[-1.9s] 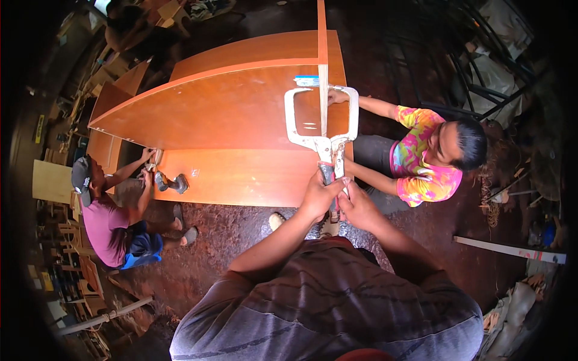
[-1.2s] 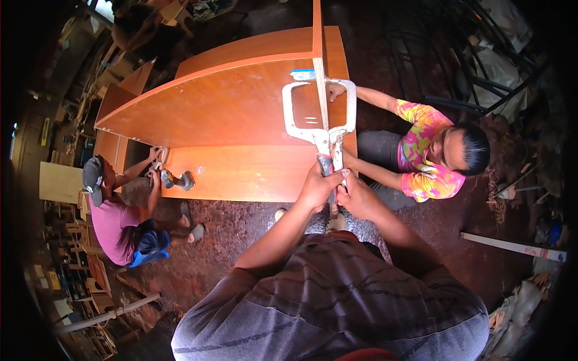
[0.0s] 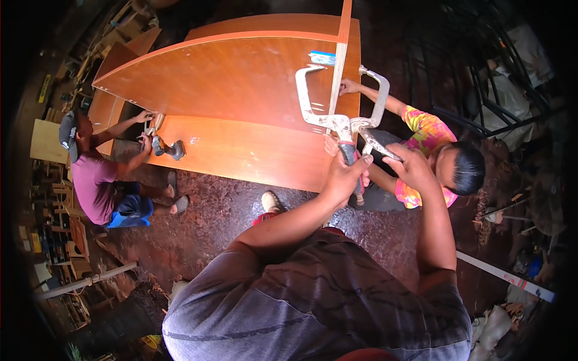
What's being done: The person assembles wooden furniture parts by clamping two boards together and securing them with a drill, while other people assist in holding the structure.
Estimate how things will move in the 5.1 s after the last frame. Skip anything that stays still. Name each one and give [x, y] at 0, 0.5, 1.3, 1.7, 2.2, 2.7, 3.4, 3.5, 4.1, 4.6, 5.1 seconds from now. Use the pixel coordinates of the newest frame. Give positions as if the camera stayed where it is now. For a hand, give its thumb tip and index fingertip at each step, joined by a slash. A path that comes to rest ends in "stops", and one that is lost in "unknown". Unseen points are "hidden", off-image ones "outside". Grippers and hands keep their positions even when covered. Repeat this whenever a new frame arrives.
white locking C-clamp: [343, 125] [329, 162] [333, 147] [332, 144] [330, 144] [326, 139] [333, 146] [332, 145] [334, 144] [333, 138] [331, 140]
left hand: [367, 157]/[360, 158] [343, 185]/[341, 188] [349, 171]/[346, 174] [343, 164]/[349, 159] [339, 169]/[348, 166] [336, 174]/[347, 166] [338, 127]/[335, 118] [340, 124]/[338, 117] [315, 133]/[314, 120] [341, 169]/[351, 170] [343, 173]/[351, 171]
right hand: [385, 159]/[386, 148] [357, 187]/[360, 179] [361, 173]/[362, 169] [349, 176]/[348, 172] [350, 174]/[332, 180] [346, 179]/[326, 183] stops

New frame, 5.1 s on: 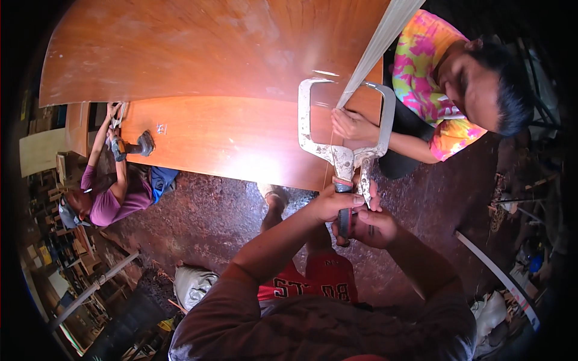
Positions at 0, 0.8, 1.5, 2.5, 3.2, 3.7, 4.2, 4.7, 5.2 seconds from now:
white locking C-clamp: [346, 159] [347, 158] [347, 160] [356, 171] stops
left hand: [361, 199]/[373, 191] [361, 202]/[370, 194] [343, 177]/[360, 170] [205, 216]/[209, 212] [217, 197]/[217, 192] [220, 214]/[223, 208] [206, 219]/[211, 216] [202, 224]/[208, 221] [204, 224]/[207, 220]
right hand: [363, 207]/[338, 211] [358, 213]/[338, 220] [389, 196]/[336, 202] [235, 187]/[242, 186] [252, 193]/[256, 180] [235, 199]/[242, 195] [226, 189]/[234, 189] [248, 193]/[260, 197] [256, 201]/[266, 202]

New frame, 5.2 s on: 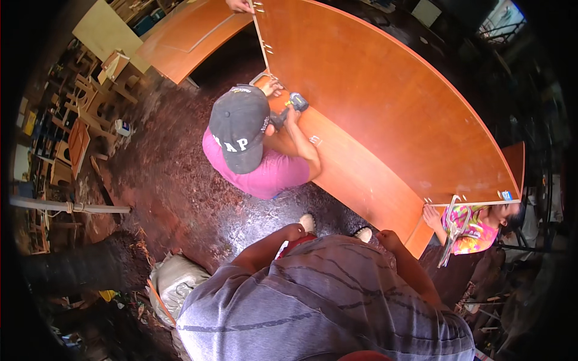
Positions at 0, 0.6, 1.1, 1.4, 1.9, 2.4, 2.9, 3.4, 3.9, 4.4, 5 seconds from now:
small metal screw: hidden hidden hidden hidden hidden hidden hidden hidden [378, 169] [353, 192] hidden
left hand: [308, 233]/[303, 231] [302, 233]/[298, 232] [307, 230]/[303, 227] [300, 230]/[294, 227] [298, 226]/[295, 228] [308, 230]/[304, 229] [305, 229]/[301, 229] [313, 230]/[310, 228] [366, 185]/[370, 173] [355, 188]/[356, 187] [307, 220]/[308, 221]
right hand: [376, 232]/[377, 235] [369, 224]/[370, 228] [372, 221]/[372, 225] [364, 216]/[364, 219] [366, 216]/[365, 217] [366, 215]/[373, 222] [365, 215]/[368, 220] [374, 186]/[375, 186] [379, 169]/[380, 170] [357, 190]/[355, 189] [320, 135]/[319, 134]

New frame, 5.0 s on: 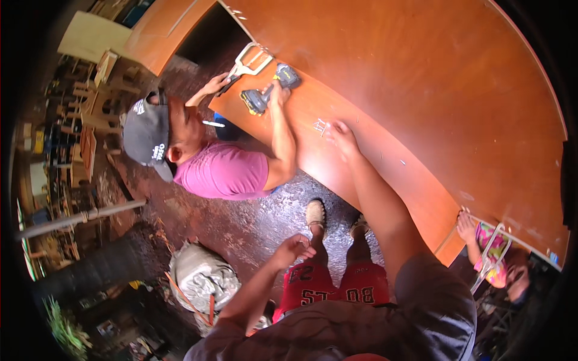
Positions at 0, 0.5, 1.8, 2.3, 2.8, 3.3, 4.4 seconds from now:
gray and yellow cordless drill: [272, 88] [272, 88] [419, 343] [439, 347] [457, 320] [452, 255] [469, 209]
small metal screw: hidden hidden [479, 260] [500, 258] [506, 235] [497, 224] hidden
left hand: [306, 241]/[308, 242] [293, 257]/[294, 258] [488, 247]/[488, 249] [507, 250]/[508, 255] [514, 230]/[512, 235] [495, 232]/[495, 226] [500, 228]/[508, 222]
right hand: [328, 123]/[328, 120] [315, 121]/[318, 122] [396, 323]/[429, 309] [420, 311]/[446, 307] [425, 281]/[455, 282] [429, 229]/[454, 232] [457, 191]/[473, 200]

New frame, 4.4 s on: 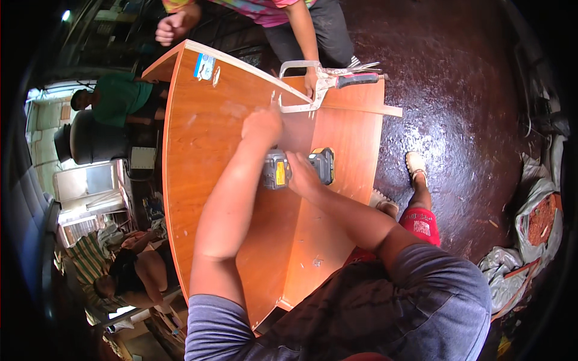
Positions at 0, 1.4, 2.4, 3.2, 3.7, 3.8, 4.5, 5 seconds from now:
left hand: [280, 113]/[270, 101] [188, 188]/[175, 188] [188, 190]/[175, 188] [187, 191]/[174, 186] [185, 191]/[174, 187] [185, 190]/[175, 186] [186, 192]/[174, 189] [184, 186]/[173, 183]
right hand: [292, 171]/[288, 152] [278, 168]/[284, 158] [291, 164]/[292, 156] [291, 161]/[292, 154] [286, 161]/[289, 152] [286, 162]/[289, 152] [287, 164]/[288, 147] [293, 170]/[292, 152]

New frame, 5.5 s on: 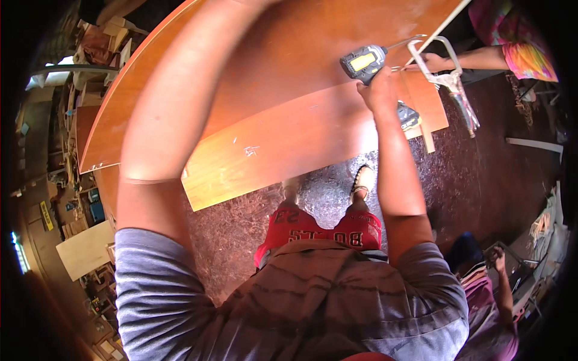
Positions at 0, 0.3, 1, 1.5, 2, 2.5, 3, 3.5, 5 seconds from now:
gray and yellow cordless drill: [375, 77] [325, 143] [319, 208] [333, 217] [340, 212] [331, 190] [358, 125] [362, 115] [365, 106]
small metal screw: hidden hidden [309, 127] [358, 145] [369, 142] [358, 126] [394, 83] [397, 72] [399, 71]
left hand: outside [271, 123]/[273, 119] [307, 123]/[307, 125] [358, 130]/[361, 134] [367, 129]/[371, 133] [361, 120]/[361, 122] [387, 84]/[387, 84] [382, 76]/[386, 70] [354, 105]/[353, 88]
right hand: [365, 84]/[384, 74] [317, 152]/[334, 133] [309, 205]/[322, 193] [324, 212]/[334, 200] [335, 206]/[350, 192] [329, 191]/[340, 177] [359, 123]/[366, 115] [361, 110]/[367, 104] [367, 107]/[371, 104]

